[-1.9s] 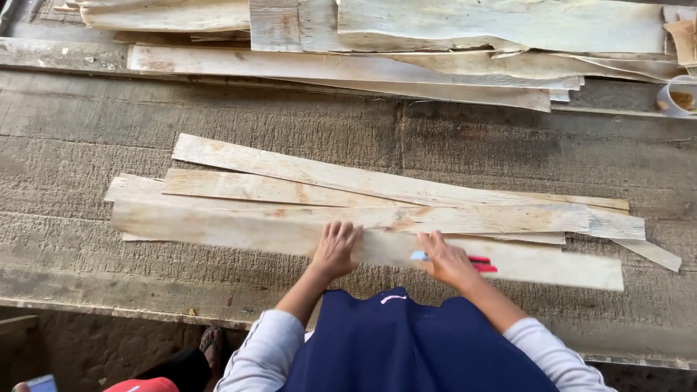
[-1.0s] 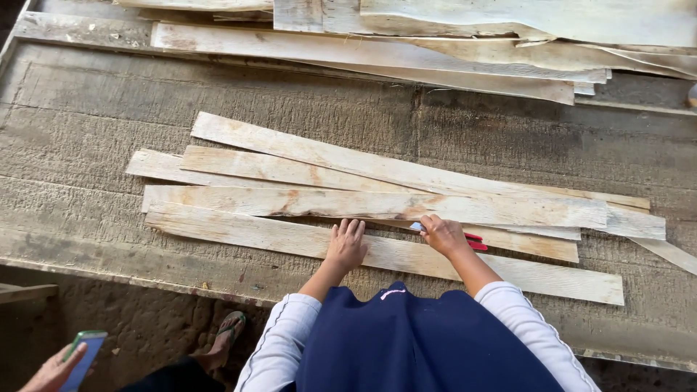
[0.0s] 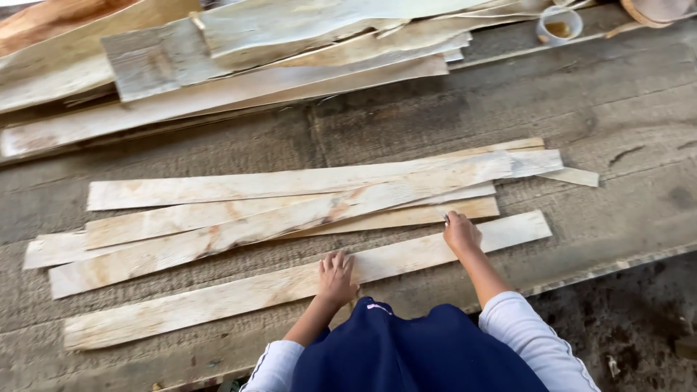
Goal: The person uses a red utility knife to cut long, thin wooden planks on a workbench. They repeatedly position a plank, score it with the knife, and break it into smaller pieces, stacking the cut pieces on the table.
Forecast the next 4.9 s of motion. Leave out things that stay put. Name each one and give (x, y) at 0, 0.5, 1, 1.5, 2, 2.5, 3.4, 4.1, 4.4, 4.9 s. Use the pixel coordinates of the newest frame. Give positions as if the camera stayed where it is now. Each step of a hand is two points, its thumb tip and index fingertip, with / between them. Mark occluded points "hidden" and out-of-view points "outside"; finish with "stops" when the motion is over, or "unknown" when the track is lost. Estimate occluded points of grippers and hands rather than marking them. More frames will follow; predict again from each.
red utility knife: (464, 224) (507, 212) (553, 201) (613, 237) (530, 248) (434, 262) (413, 284) (408, 275) (452, 271) (446, 251)
long pale wooden plank: (316, 279) (362, 248) (362, 248) (362, 248) (333, 261) (325, 279) (344, 277) (413, 260) (470, 253) (501, 246)
short narrow wooden guide strip: (555, 174) (555, 174) (555, 174) (571, 205) (487, 190) (384, 234) (400, 225) stops
long plank with reddish-brown stains: (294, 218) (294, 218) (321, 213) (300, 195) stops
long whitish wooden plank: (327, 180) (327, 180) (327, 178) (319, 169) (325, 156) stops
long tan wooden plank: (289, 203) (289, 203) (319, 200) (306, 199) (303, 181) stops
left hand: (355, 287)/(352, 258) (458, 232)/(469, 215) (491, 197)/(499, 183) (489, 182)/(494, 151) (402, 244)/(398, 220) (334, 296)/(325, 259) (336, 299)/(338, 271) (322, 304)/(317, 271) (323, 310)/(319, 277) (313, 314)/(314, 279)
right hand: (448, 225)/(449, 222) (520, 183)/(525, 185) (537, 173)/(534, 175) (581, 209)/(575, 202) (481, 199)/(490, 194) (389, 255)/(392, 231) (373, 294)/(358, 262) (375, 293)/(355, 259) (410, 266)/(402, 252) (410, 241)/(407, 232)

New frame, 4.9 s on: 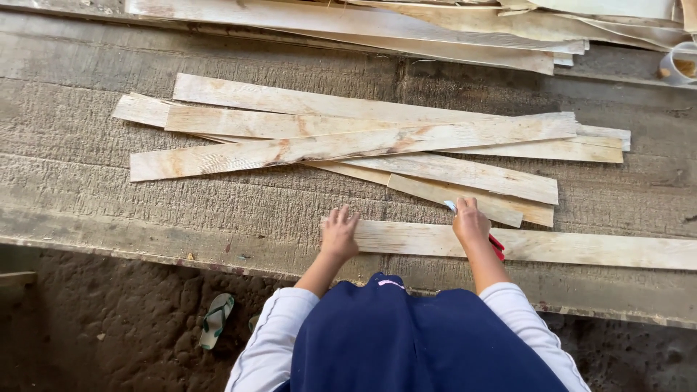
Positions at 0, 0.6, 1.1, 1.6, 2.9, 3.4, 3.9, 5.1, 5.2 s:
red utility knife: (489, 240) (496, 229) (425, 284) hidden (355, 264) (357, 265) (388, 263) (378, 253) (375, 246)
long pale wooden plank: (555, 247) (552, 250) (548, 247) (538, 243) (544, 240) (546, 240) (545, 240) (539, 237) (540, 238)
short narrow wooden guide strip: (454, 200) (450, 196) (393, 235) (367, 258) (359, 257) (359, 255) stops
left hand: (346, 243)/(358, 214) (348, 241)/(344, 224) (354, 223)/(358, 209) (347, 235)/(355, 211) (357, 246)/(363, 224) stops
right hand: (458, 217)/(458, 209) (461, 208)/(461, 205) (392, 240)/(398, 229) (359, 264)/(374, 243) (341, 271)/(367, 246) (342, 272)/(368, 243) (381, 251)/(383, 249) (366, 233)/(381, 234) (362, 231)/(373, 228)

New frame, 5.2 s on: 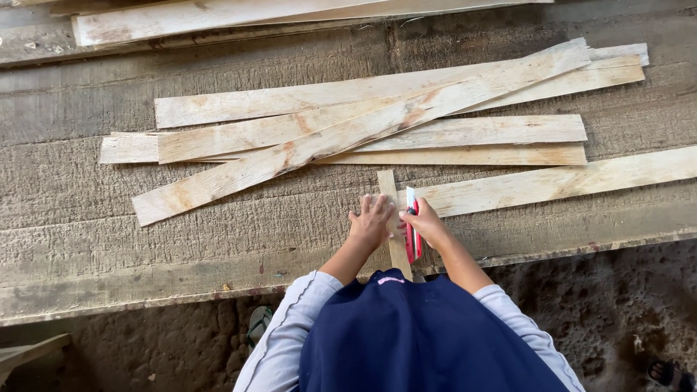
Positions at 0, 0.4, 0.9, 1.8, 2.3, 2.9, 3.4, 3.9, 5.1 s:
red utility knife: (413, 229) (406, 208) (411, 231) (408, 242) (413, 230) (411, 229) (410, 245) (412, 226) (412, 225)
right hand: (396, 217)/(404, 211) (396, 215)/(407, 211) (394, 212)/(404, 209) (395, 240)/(407, 235) (402, 231)/(413, 231) (392, 212)/(403, 208) (395, 241)/(407, 238) (397, 214)/(408, 213) (398, 225)/(410, 223)

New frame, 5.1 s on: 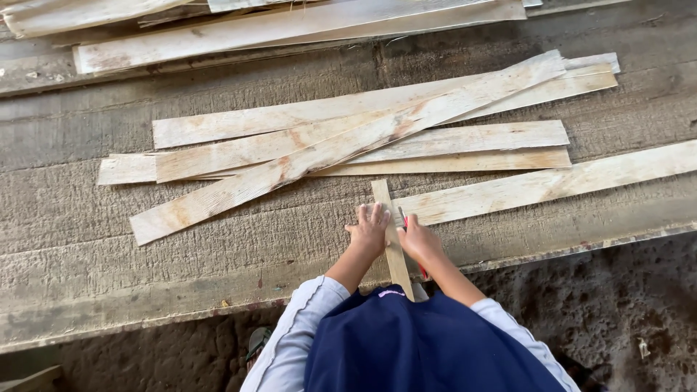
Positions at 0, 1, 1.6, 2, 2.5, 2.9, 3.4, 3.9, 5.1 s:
red utility knife: (408, 230) (408, 240) (410, 239) (407, 232) (412, 248) (417, 272) (407, 235) (407, 234) (418, 261)
right hand: (395, 231)/(406, 229) (390, 231)/(400, 227) (396, 236)/(408, 234) (388, 217)/(399, 213) (391, 233)/(402, 229) (398, 257)/(408, 254) (388, 219)/(399, 215) (389, 218)/(399, 214) (394, 250)/(407, 248)

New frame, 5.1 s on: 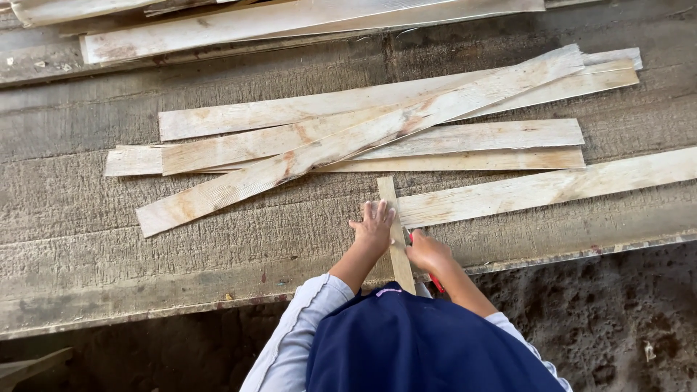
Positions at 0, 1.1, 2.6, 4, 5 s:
red utility knife: (424, 261) (416, 248) (442, 196) (415, 194) (446, 200)
long pale wooden plank: (586, 181) (587, 180) (602, 181) (615, 178) (533, 201)
short narrow wooden guide strip: (396, 240) (399, 238) (431, 185) (444, 164) (444, 164)
small narrow wood offcut: hidden hidden (386, 209) (348, 175) (348, 175)
small rectangular wood offcut: hidden hidden (389, 223) (373, 188) (373, 188)
left hand: (392, 240)/(391, 213) (392, 240)/(393, 211) (380, 222)/(379, 205) (399, 217)/(397, 194) (372, 222)/(372, 212)
right hand: (400, 249)/(413, 247) (393, 231)/(408, 228) (436, 211)/(444, 197) (405, 207)/(411, 195) (441, 215)/(439, 203)

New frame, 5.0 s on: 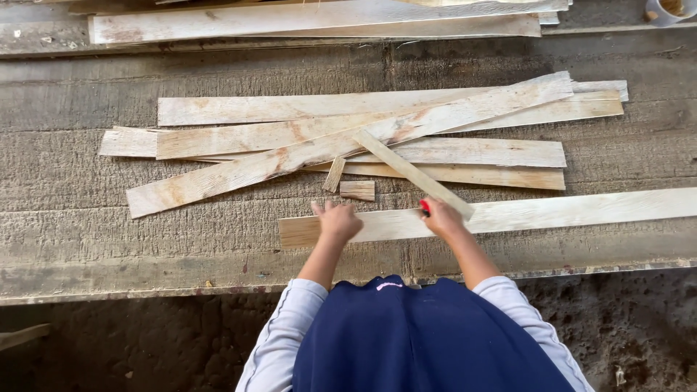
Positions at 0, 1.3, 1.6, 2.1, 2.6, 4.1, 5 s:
red utility knife: (426, 208) (408, 200) (426, 191) (442, 193) (427, 226) (408, 246) (448, 207)
long pale wooden plank: (506, 216) (314, 218) (286, 218) (287, 219) (301, 248) (363, 222) (457, 135)
left hand: (352, 222)/(354, 212) (366, 208)/(366, 205) (340, 202)/(338, 204) (352, 210)/(351, 205) (344, 253)/(349, 230) (406, 217)/(422, 187) (396, 191)/(390, 180)
right hand: (420, 221)/(420, 210) (401, 214)/(403, 202) (420, 206)/(422, 196) (438, 205)/(438, 200) (429, 242)/(424, 221) (403, 224)/(405, 222) (438, 184)/(433, 189)

